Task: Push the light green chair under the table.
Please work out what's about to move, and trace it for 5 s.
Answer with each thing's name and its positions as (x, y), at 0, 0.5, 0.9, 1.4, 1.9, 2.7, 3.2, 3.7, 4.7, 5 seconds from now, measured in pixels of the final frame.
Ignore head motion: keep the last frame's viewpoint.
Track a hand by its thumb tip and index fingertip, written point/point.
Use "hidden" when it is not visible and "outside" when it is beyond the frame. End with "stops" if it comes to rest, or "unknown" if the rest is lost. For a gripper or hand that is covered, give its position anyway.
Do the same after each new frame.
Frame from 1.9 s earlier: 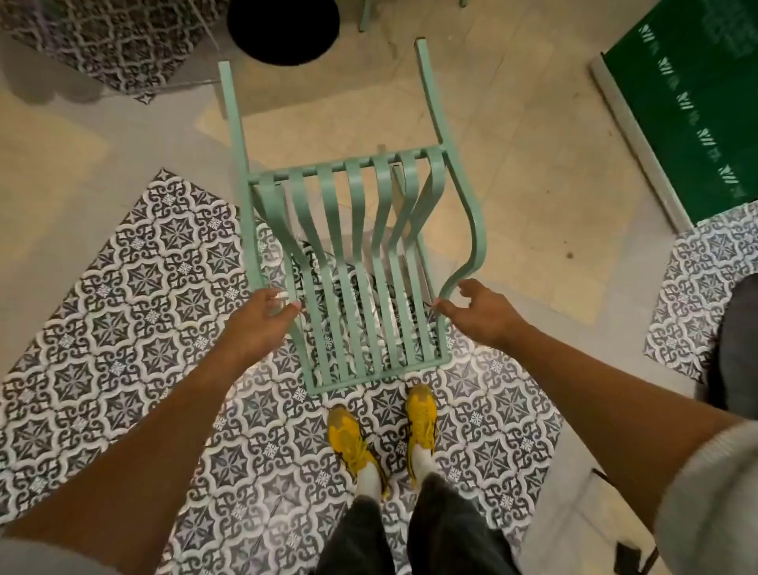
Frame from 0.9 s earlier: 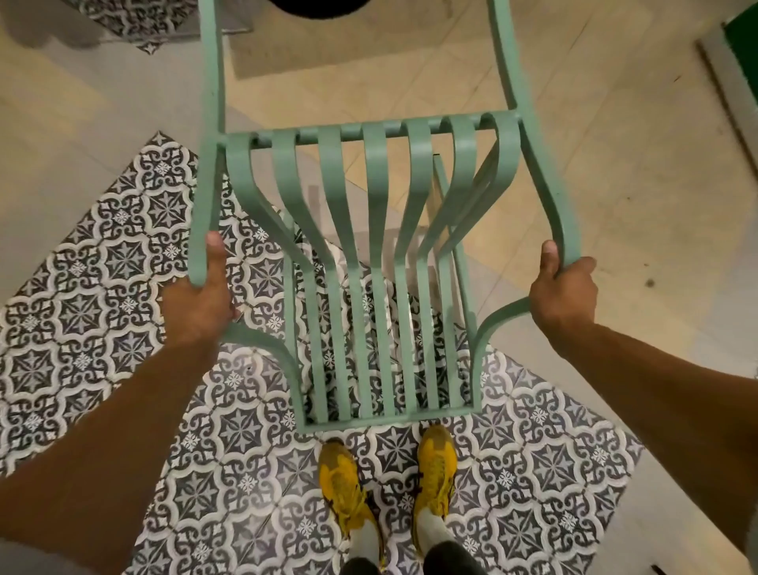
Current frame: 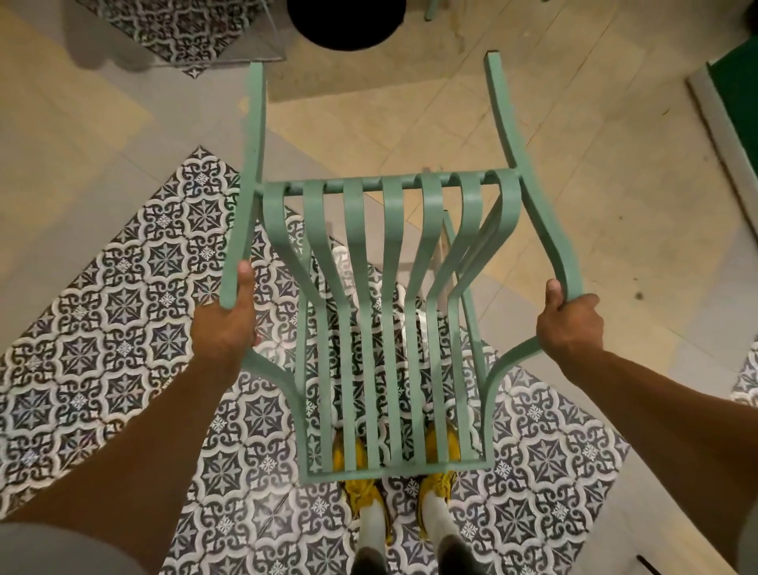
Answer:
light green slatted chair: (381, 290) (385, 334) (384, 333) (377, 334) (373, 334) (380, 356) (378, 349) (379, 348) (392, 402) (389, 452)
left hand: (246, 261)/(255, 316) (220, 276)/(231, 343) (206, 250)/(206, 321) (210, 217)/(197, 271) (213, 282)/(224, 318) (205, 294)/(204, 308) (230, 324)/(238, 351) (231, 339)/(229, 390) (293, 516)/(281, 497) outside
right hand: (557, 280)/(572, 302) (573, 290)/(596, 311) (575, 251)/(597, 277) (545, 309)/(542, 328) (542, 286)/(538, 297) (545, 307)/(549, 326) (541, 335)/(558, 359) (550, 324)/(568, 336) (492, 489)/(504, 484) outside/(531, 564)

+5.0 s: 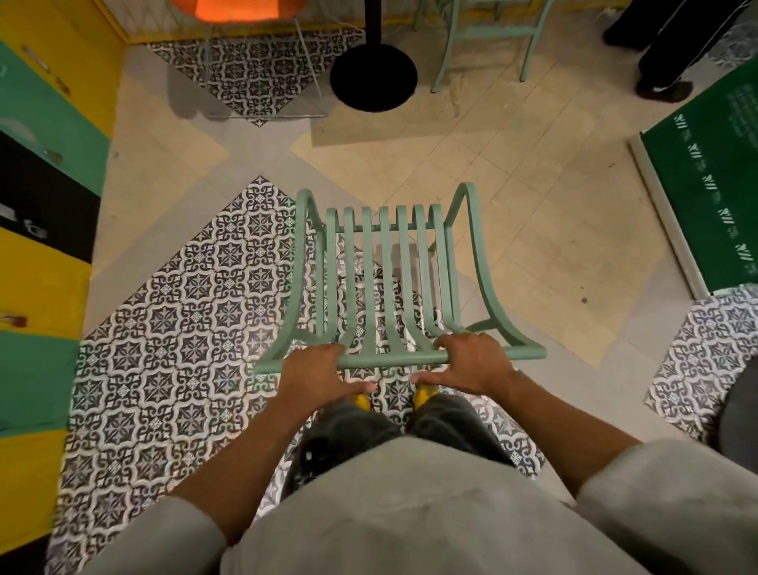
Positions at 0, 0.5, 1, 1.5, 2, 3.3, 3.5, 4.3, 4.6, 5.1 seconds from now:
light green slatted chair: (386, 296) (386, 286) (391, 260) (397, 233) (395, 205) (387, 126) (388, 111) (384, 91) (383, 87) (381, 85)
left hand: (378, 383)/(343, 355) (339, 356)/(336, 348) (344, 310)/(349, 303) (362, 259)/(368, 251) (359, 217)/(365, 211) (352, 92)/(355, 93) (352, 68)/(358, 69) (347, 39)/(352, 41) (354, 29)/(352, 33) (343, 38)/(350, 41)
right hand: (410, 373)/(442, 354) (429, 348)/(433, 332) (441, 302)/(438, 290) (456, 251)/(453, 246) (450, 206)/(446, 203) (437, 82)/(431, 89) (433, 62)/(427, 66) (433, 33)/(418, 35) (429, 30)/(417, 29) (428, 28)/(422, 30)

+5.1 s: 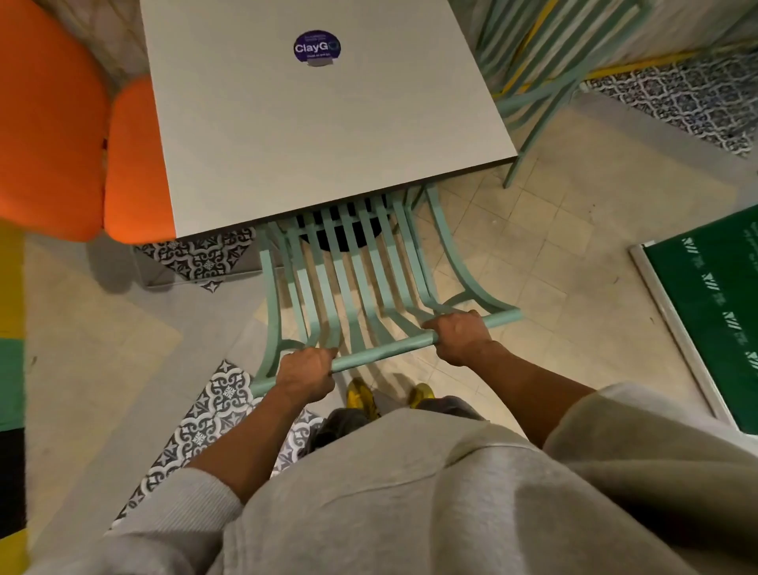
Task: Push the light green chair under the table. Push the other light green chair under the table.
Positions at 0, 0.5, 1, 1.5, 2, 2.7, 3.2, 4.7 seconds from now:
light green slatted chair: (362, 290) (361, 286) (377, 283) (427, 273) stops
light green slatted chair: (539, 69) (539, 69) (539, 69) (539, 69) (539, 69) (539, 69) (539, 69) (540, 10)
left hand: (325, 373)/(333, 356) (339, 367)/(335, 357) (433, 371)/(404, 339) (634, 442)/(609, 422) (669, 363)/(626, 337) (699, 252)/(657, 232) (744, 156)/(688, 157) outside
right hand: (438, 338)/(426, 323) (437, 342)/(433, 324) (522, 378)/(511, 346) (699, 452)/(694, 433) (732, 391)/(723, 375) outside/(747, 225) outside/(753, 97) outside

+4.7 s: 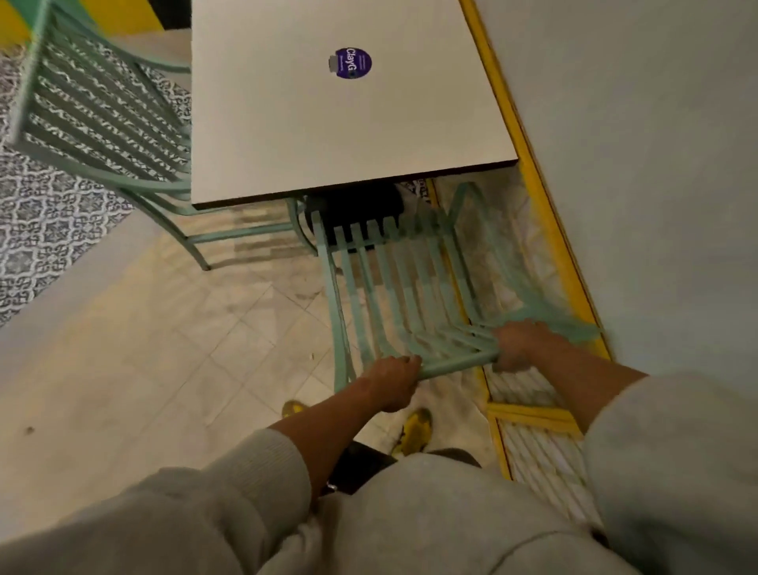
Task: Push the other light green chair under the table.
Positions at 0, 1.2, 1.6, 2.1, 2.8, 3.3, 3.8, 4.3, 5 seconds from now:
light green slatted chair: (420, 302) (411, 285) (409, 287) (397, 274) (315, 267) stops
left hand: (414, 383)/(414, 362) (389, 342)/(389, 332) (395, 355)/(375, 319) (331, 362)/(310, 316) (81, 357)/(52, 331) outside outside outside outside
right hand: (491, 369)/(495, 343) (479, 337)/(478, 324) (450, 349)/(460, 315) (338, 357)/(361, 310) (101, 328)/(139, 274) (28, 271)/(79, 235) outside/(32, 148) outside (11, 90)/(57, 106)

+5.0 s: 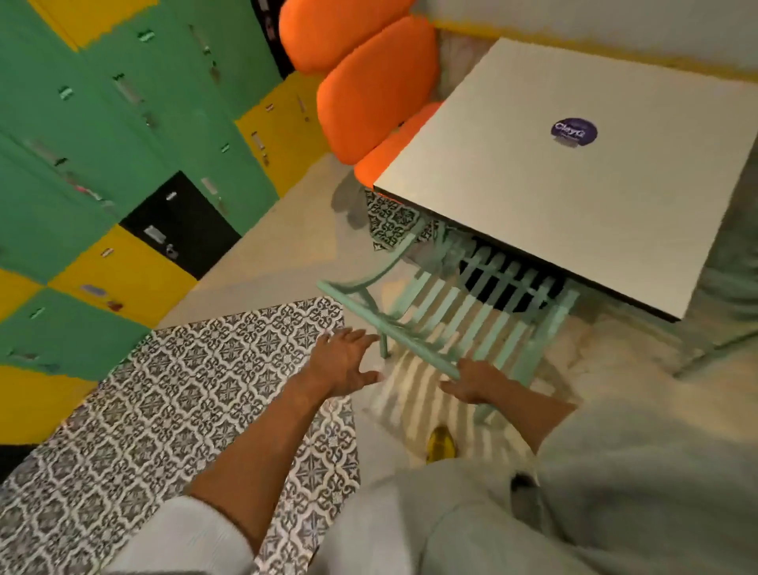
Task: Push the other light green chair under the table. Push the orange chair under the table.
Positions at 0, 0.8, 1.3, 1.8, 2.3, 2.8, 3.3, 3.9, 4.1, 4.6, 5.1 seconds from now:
light green slatted chair: (450, 314) (441, 311) (442, 311) (440, 311) (359, 158) stops
orange padded chair: (379, 95) (379, 95) (379, 95) (379, 95) (379, 95) (379, 95) (379, 95) (379, 95) (389, 87) (402, 93) (404, 103)
left hand: (382, 373)/(376, 331) (360, 317)/(373, 315) (362, 321)/(376, 318) (355, 331)/(362, 305) (312, 294)/(313, 254) (211, 208)/(218, 187) (175, 67)/(190, 42) outside outside outside outside
right hand: (440, 379)/(459, 360) (461, 392)/(460, 378) (463, 392)/(464, 379) (445, 391)/(475, 388) (343, 312)/(395, 287) (224, 195)/(264, 178) (208, 42)/(244, 32) outside outside outside outside/(319, 4)

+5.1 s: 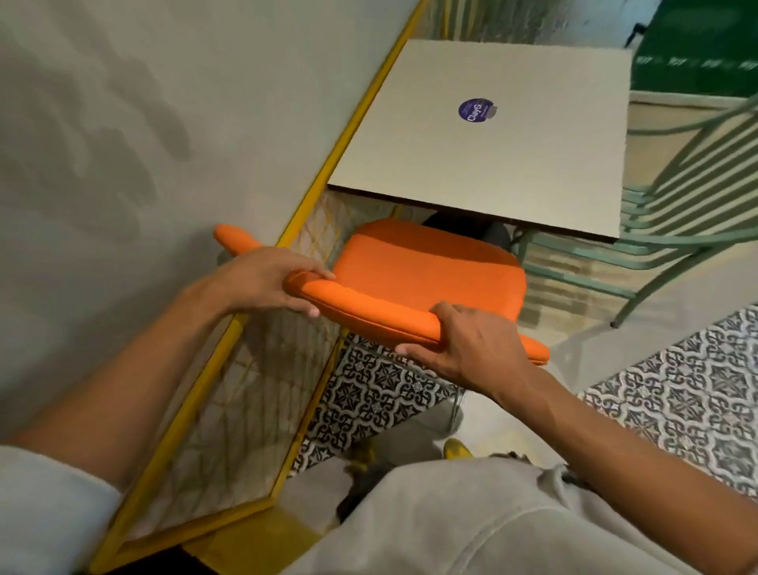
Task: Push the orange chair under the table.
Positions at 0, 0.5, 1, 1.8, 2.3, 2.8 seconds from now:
left hand: (323, 318)/(334, 277) (287, 313)/(282, 278) (279, 331)/(277, 294) (293, 304)/(276, 274) (297, 296)/(281, 267) (305, 310)/(299, 274)
right hand: (397, 348)/(435, 322) (377, 343)/(441, 345) (381, 355)/(440, 345) (394, 327)/(454, 330) (397, 317)/(454, 314) (395, 321)/(450, 312)

